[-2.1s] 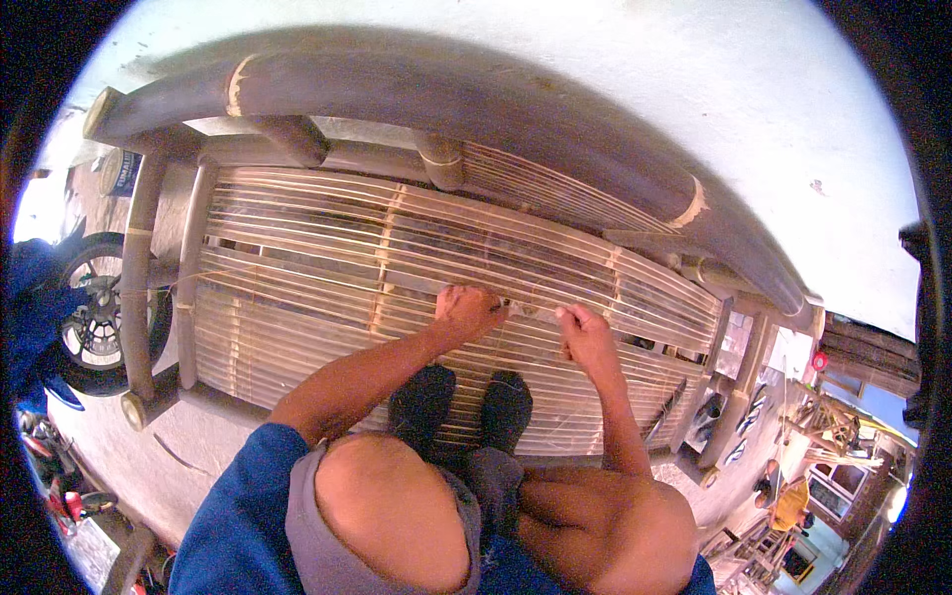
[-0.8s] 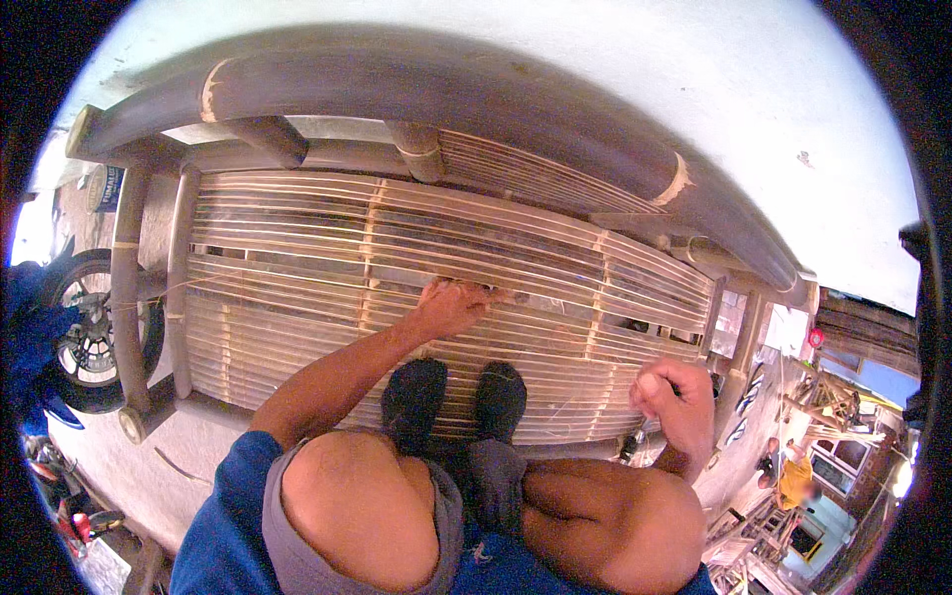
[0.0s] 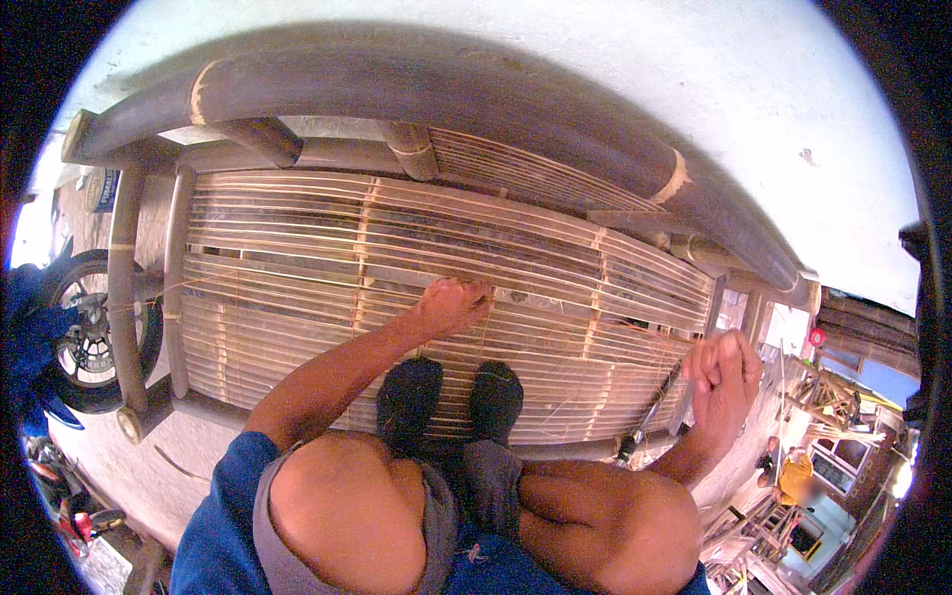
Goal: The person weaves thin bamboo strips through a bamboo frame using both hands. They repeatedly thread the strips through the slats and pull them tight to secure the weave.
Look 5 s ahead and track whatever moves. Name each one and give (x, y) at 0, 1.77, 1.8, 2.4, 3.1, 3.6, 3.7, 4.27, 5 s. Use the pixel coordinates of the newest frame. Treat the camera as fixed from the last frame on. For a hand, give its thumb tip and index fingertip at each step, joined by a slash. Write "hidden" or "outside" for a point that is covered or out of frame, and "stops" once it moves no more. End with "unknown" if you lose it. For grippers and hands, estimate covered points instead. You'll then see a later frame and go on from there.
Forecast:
thin bamboo binding strip: (592, 336) (599, 389) (599, 390) (484, 328) (484, 335) (483, 323) (487, 316) (505, 305) (478, 311)
left hand: (488, 307)/(486, 296) (493, 328)/(495, 310) (482, 315)/(482, 299) (480, 301)/(474, 296) (481, 304)/(473, 298) (477, 307)/(469, 302) (478, 305)/(469, 302) (479, 313)/(478, 298) (495, 347)/(502, 324)
right hand: (727, 337)/(706, 354) (816, 451)/(799, 465) (822, 450)/(806, 461) (482, 318)/(507, 304) (740, 389)/(727, 399) (495, 320)/(517, 309) (487, 323)/(507, 319) (522, 298)/(528, 327) (474, 307)/(473, 317)

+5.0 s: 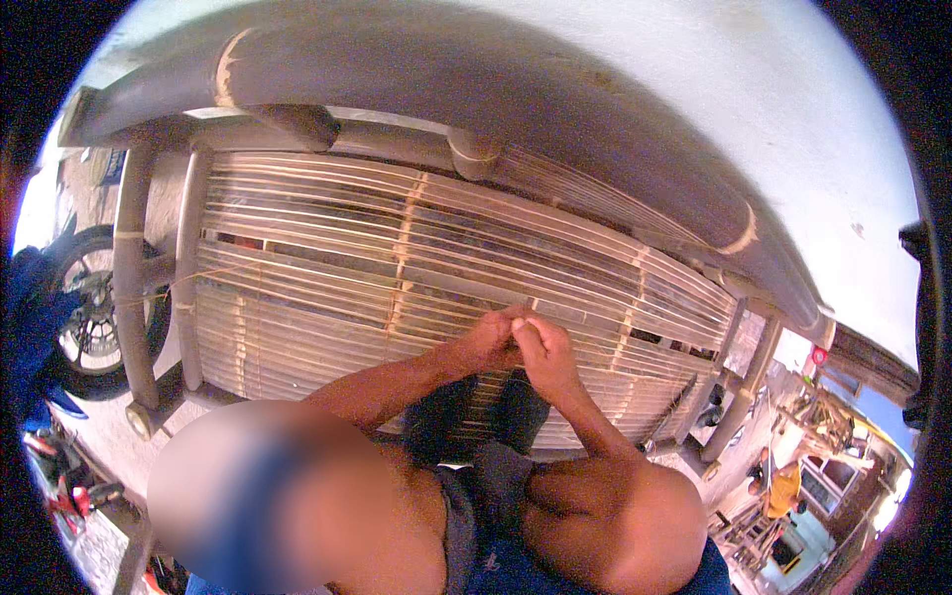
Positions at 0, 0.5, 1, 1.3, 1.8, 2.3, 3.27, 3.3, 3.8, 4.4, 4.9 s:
thin bamboo binding strip: (397, 297) (397, 297) (397, 297) (394, 314) (415, 308) (473, 299) (424, 215) (426, 216) (397, 269) (418, 273) (420, 276)
left hand: (530, 356)/(539, 334) (418, 305)/(423, 278) (344, 301)/(341, 266) (349, 296)/(345, 265) (407, 301)/(389, 269) (411, 284)/(397, 280) (401, 252)/(388, 267) (400, 252)/(388, 266) (382, 260)/(379, 273) (425, 278)/(434, 244) (419, 292)/(431, 254)
right hand: (518, 319)/(513, 327) (612, 300)/(613, 298) (424, 337)/(431, 311) (390, 320)/(399, 298) (422, 308)/(435, 318) (560, 319)/(571, 320) (439, 304)/(449, 287) (435, 304)/(444, 287) (398, 284)/(405, 293) (407, 268)/(403, 281) (410, 264)/(402, 281)

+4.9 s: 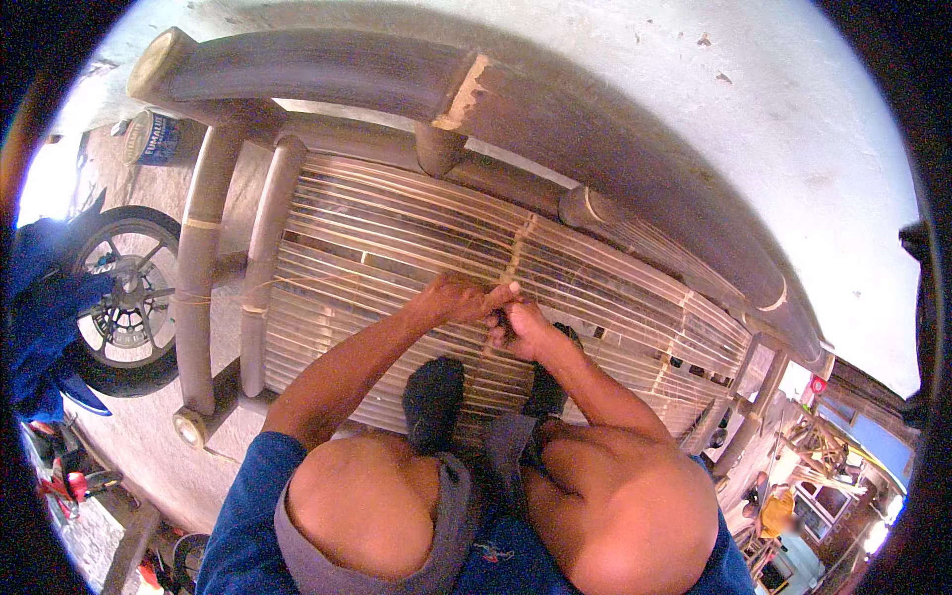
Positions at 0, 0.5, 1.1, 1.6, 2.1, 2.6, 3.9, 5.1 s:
thin bamboo binding strip: (504, 302) (504, 304) (506, 310) (499, 319) (505, 327) (495, 346) (499, 306) (493, 319)
left hand: (496, 315)/(509, 281) (496, 303)/(478, 307) (494, 307)/(480, 305) (489, 327)/(495, 311) (492, 349)/(496, 332) (512, 321)/(508, 328) (487, 309)/(480, 299) (508, 354)/(506, 343)
right hand: (494, 290)/(486, 305) (513, 325)/(522, 317) (510, 312)/(510, 322) (500, 325)/(500, 329) (529, 309)/(522, 288) (487, 392)/(485, 366) (546, 326)/(563, 290) (487, 326)/(502, 345)

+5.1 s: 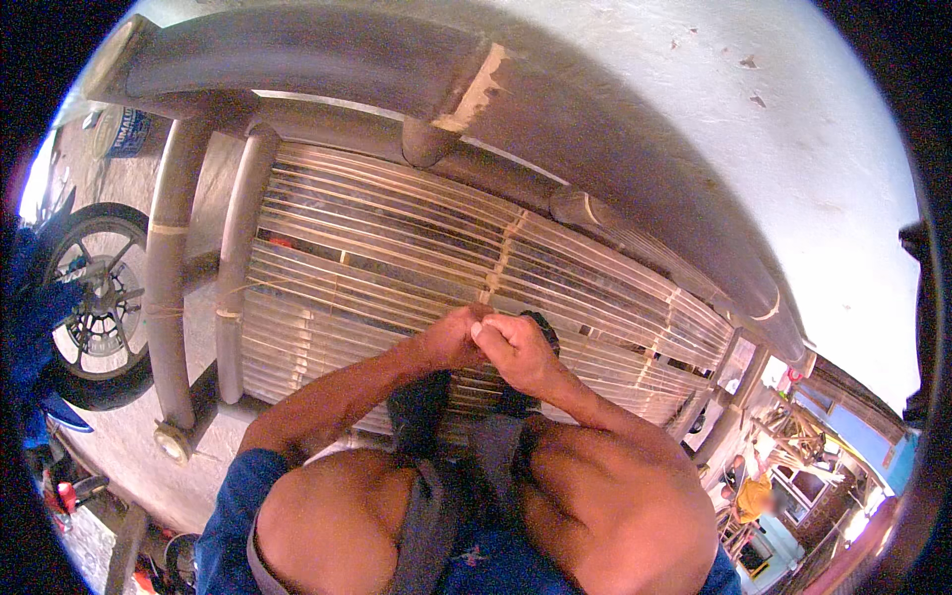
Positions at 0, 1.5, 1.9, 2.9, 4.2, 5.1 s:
thin bamboo binding strip: (480, 320) (473, 289) stops
thin bamboo binding strip: (256, 284) (235, 267) (257, 256) (342, 261) (360, 265) (356, 262)
left hand: (495, 355)/(493, 344) (326, 235)/(315, 249) (330, 235)/(336, 253) (338, 252)/(330, 249) (343, 262)/(337, 256) (351, 263)/(346, 250)
right hand: (476, 330)/(491, 348) (388, 291)/(392, 269) (363, 278)/(372, 270) (339, 256)/(336, 263) (375, 276)/(388, 265) (347, 269)/(352, 281)

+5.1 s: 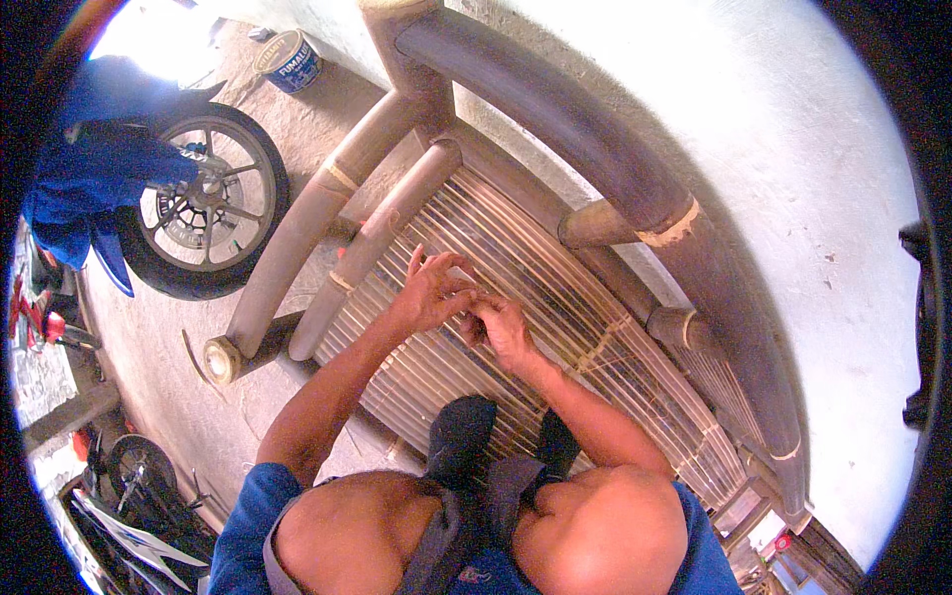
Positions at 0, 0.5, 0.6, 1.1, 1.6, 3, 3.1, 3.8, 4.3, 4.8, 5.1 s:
thin bamboo binding strip: (476, 297) (478, 308) (478, 309) (606, 327) (564, 339) (465, 280) (464, 285) (481, 288) stops
left hand: (471, 297)/(469, 283) (463, 336)/(463, 325) (460, 339)/(459, 327) (472, 306)/(463, 277) (480, 312)/(464, 290) (495, 322)/(497, 308) (496, 321)/(498, 307) (454, 280)/(462, 257) (449, 276)/(453, 257) (450, 267)/(448, 256) (452, 268)/(448, 260)
right hand: (467, 300)/(464, 312) (489, 268)/(486, 259) (505, 257)/(496, 236) (732, 377)/(813, 302) (680, 372)/(694, 325) (460, 271)/(476, 304) (461, 274)/(477, 306) (590, 374)/(597, 379) (583, 391)/(588, 394) stops

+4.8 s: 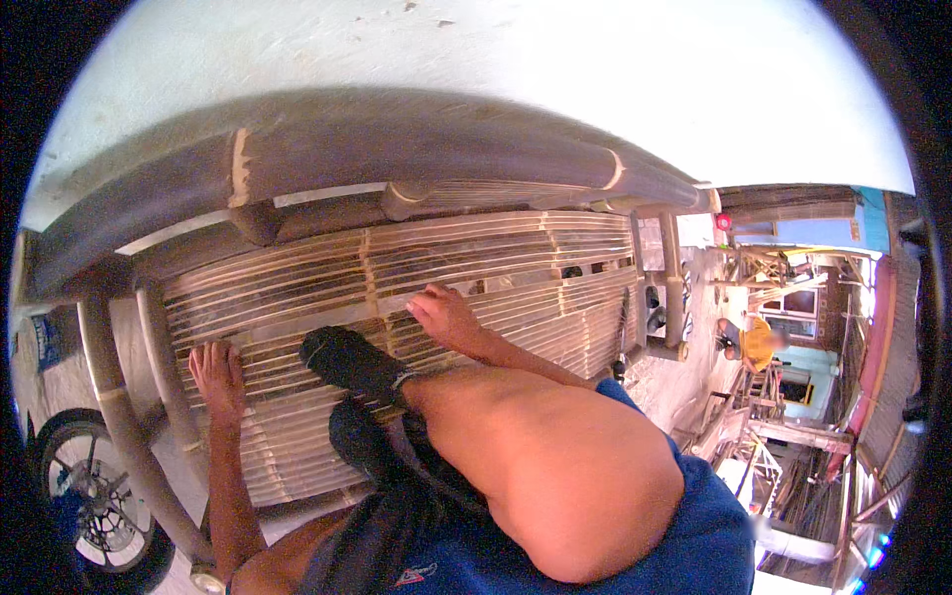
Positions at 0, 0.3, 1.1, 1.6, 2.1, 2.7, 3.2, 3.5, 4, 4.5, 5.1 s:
thin bamboo binding strip: (246, 348) (246, 348) (246, 348) (249, 300) (262, 303) (262, 320) (282, 318) (291, 316) (294, 324) (294, 312) (291, 322)
left hand: (231, 350)/(224, 345) (235, 349)/(227, 347) (245, 351)/(240, 350) (253, 342)/(244, 352) (237, 331)/(237, 342) (219, 332)/(225, 342) (259, 335)/(255, 343) (267, 331)/(267, 335) (272, 334)/(268, 330) (263, 336)/(257, 340) (261, 347)/(259, 336)
right hand: (409, 309)/(415, 304) (414, 306)/(417, 302) (413, 281)/(420, 285) (213, 285)/(246, 308) (243, 314)/(231, 291) (250, 350)/(264, 350) (249, 332)/(251, 341) (255, 330)/(255, 336) (276, 345)/(281, 338) (267, 324)/(286, 322) (267, 336)/(272, 343)

